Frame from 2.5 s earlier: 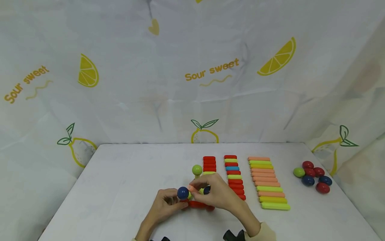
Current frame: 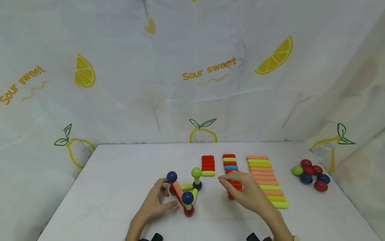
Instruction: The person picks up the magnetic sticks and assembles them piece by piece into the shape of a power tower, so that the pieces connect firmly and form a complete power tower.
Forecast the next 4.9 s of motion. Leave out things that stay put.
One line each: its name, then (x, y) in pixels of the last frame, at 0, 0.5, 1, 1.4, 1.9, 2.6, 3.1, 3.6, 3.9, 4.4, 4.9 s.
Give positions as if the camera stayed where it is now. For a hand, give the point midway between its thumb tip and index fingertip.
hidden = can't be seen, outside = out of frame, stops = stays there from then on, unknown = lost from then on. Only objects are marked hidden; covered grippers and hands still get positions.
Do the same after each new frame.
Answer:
magnetic ball-and-stick tower: (186, 191) (186, 191) (189, 194) (191, 198) stops
long lime magnetic stick: (277, 205) (274, 205) (271, 205) (270, 207) (251, 193) (189, 197) (191, 202) (191, 203) stops
left hand: (180, 192) (187, 196) (189, 199) (192, 200) (187, 198) (187, 205) stops
right hand: (223, 183) (248, 187) (269, 211) (268, 211) (247, 194) (189, 198) (190, 204) (189, 204) (188, 206) (188, 207) (200, 191)

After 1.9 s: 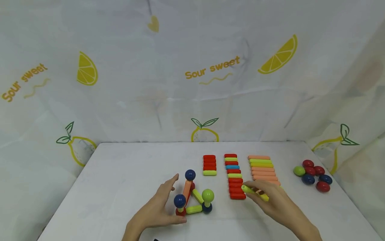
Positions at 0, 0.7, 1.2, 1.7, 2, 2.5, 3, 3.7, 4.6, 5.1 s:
magnetic ball-and-stick tower: (192, 198) (190, 200) (191, 199) (190, 199) (190, 199) (190, 200) (192, 199) (182, 196) (182, 193) (181, 192)
long peach magnetic stick: (186, 191) (186, 188) (187, 189) (187, 190) (187, 190) (187, 189) (187, 190) (180, 185) stops
long lime magnetic stick: (253, 193) (191, 197) (193, 201) (193, 203) (193, 203) (192, 204) (194, 205) (176, 198) stops
left hand: (189, 197) (189, 204) (190, 204) (189, 204) (189, 204) (190, 205) (188, 204) (174, 187) (180, 193) (182, 200)
right hand: (249, 194) (191, 197) (192, 203) (191, 204) (190, 205) (190, 206) (202, 191) (237, 193) (269, 201) (270, 200)

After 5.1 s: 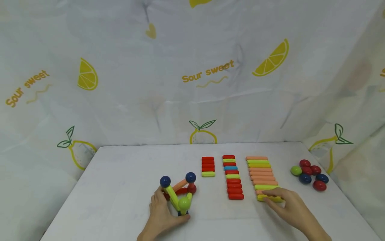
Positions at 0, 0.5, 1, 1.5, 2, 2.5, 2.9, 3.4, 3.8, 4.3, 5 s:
magnetic ball-and-stick tower: (180, 193) (188, 200) (189, 201) (190, 201) (187, 201) (186, 201) (186, 201) (190, 200) (190, 201) stops
long peach magnetic stick: (180, 185) (189, 192) (192, 193) (192, 193) hidden hidden hidden (195, 193) (196, 196) (196, 196) hidden
long lime magnetic stick: (173, 196) (180, 196) (182, 196) (182, 194) (182, 192) (182, 192) (182, 193) (184, 192) stops
long yellow magnetic stick: (270, 198) (270, 199) (258, 194) (197, 184) (189, 200) (190, 206) (189, 205) (191, 206) (188, 207) stops
short lime magnetic stick: (208, 174) (208, 174) (208, 174) (208, 174) (208, 174) (208, 174) (208, 174) (207, 175) (208, 177) (207, 175) (187, 201)
left hand: (181, 201) (187, 203) (186, 205) (188, 213) (187, 211) (188, 209) (187, 208) (190, 216) (186, 216) (182, 203) (182, 205)
right hand: (268, 200) (271, 205) (259, 197) (201, 188) (191, 204) (190, 209) (190, 202) (208, 178) (210, 181) (206, 178) (187, 204)

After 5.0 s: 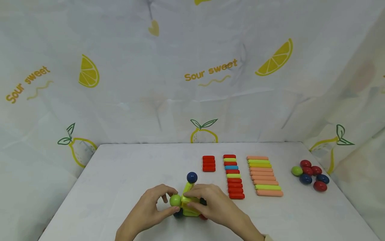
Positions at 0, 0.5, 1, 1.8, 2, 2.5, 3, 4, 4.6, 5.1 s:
long peach magnetic stick: hidden hidden (194, 195) (193, 198) (193, 201) (193, 208) (194, 211) (191, 213) (188, 212) (186, 211)
long lime magnetic stick: (187, 189) (187, 190) (183, 188) (186, 188) (187, 190) (189, 193) (193, 196) hidden hidden (195, 196)
long yellow magnetic stick: (192, 209) (187, 206) (182, 203) (179, 204) hidden hidden hidden hidden hidden hidden
short lime magnetic stick: (189, 200) (188, 203) (181, 196) (180, 196) (179, 196) (179, 198) (181, 197) (182, 195) (182, 193) (182, 190)
short red magnetic stick: (209, 169) (209, 169) (209, 169) (209, 170) (208, 170) (208, 175) (203, 169) (191, 203) (190, 207) (185, 204)
left hand: (183, 204) (183, 204) (177, 190) (190, 193) (189, 193) (186, 195) (188, 197) (188, 200) (187, 199) (184, 195)
right hand: (188, 203) (189, 208) (196, 187) (211, 172) (211, 174) (210, 176) (204, 173) (190, 209) (190, 211) (201, 184)

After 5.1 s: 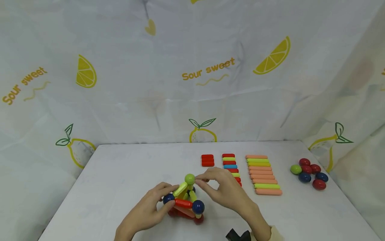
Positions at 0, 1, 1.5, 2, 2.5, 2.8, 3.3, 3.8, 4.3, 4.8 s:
long lime magnetic stick: (193, 196) (192, 196) (194, 199) (193, 200) (195, 206) (195, 207) (194, 207) (195, 208) (194, 209) (195, 204)
short lime magnetic stick: (180, 189) (180, 184) (184, 182) (183, 181) (190, 182) (191, 182) (190, 182) (191, 183) (191, 183) (187, 184)
short red magnetic stick: (183, 204) (179, 198) (178, 195) (178, 192) (183, 191) (183, 192) (183, 192) (183, 191) (183, 192) (178, 196)
short red magnetic stick: (208, 164) (207, 169) (206, 167) (193, 178) (193, 195) (195, 197) (194, 198) (194, 200) (194, 201) (193, 197)
left hand: (183, 195) (189, 197) (188, 193) (185, 191) (188, 192) (189, 192) (189, 192) (188, 192) (190, 190) (187, 196)
right hand: (200, 183) (209, 171) (207, 168) (194, 180) (193, 199) (195, 201) (196, 204) (197, 204) (195, 205) (204, 187)

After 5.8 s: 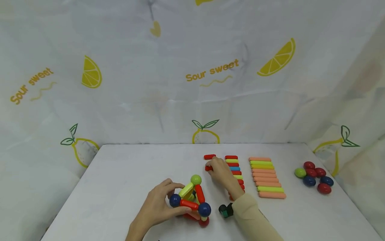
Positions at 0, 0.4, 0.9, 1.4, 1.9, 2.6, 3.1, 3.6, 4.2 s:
long peach magnetic stick: (193, 215) (195, 213) (196, 212) (196, 212) (196, 212) (196, 212) (196, 213) (196, 205) (195, 205)
short red magnetic stick: (189, 205) (190, 203) (191, 202) (192, 202) (191, 202) (191, 202) (191, 203) (192, 197) (192, 197)
short red magnetic stick: (200, 194) (201, 192) (202, 191) (201, 191) (201, 191) (202, 192) (200, 192) (196, 184) (192, 183)
short red magnetic stick: (209, 168) (204, 158) (195, 167) (195, 169) (196, 171) (196, 171) (194, 171) (184, 168) (179, 170)
short red magnetic stick: (209, 157) (209, 157) (209, 157) (209, 157) (209, 159) (208, 162) (206, 161) (209, 176) (207, 185)
left hand: (193, 200) (194, 198) (195, 198) (195, 197) (193, 198) (194, 198) (193, 198) (193, 192) (193, 193)
right hand: (211, 170) (206, 160) (197, 168) (197, 171) (209, 165) (211, 165) (208, 163) (210, 177) (207, 189)

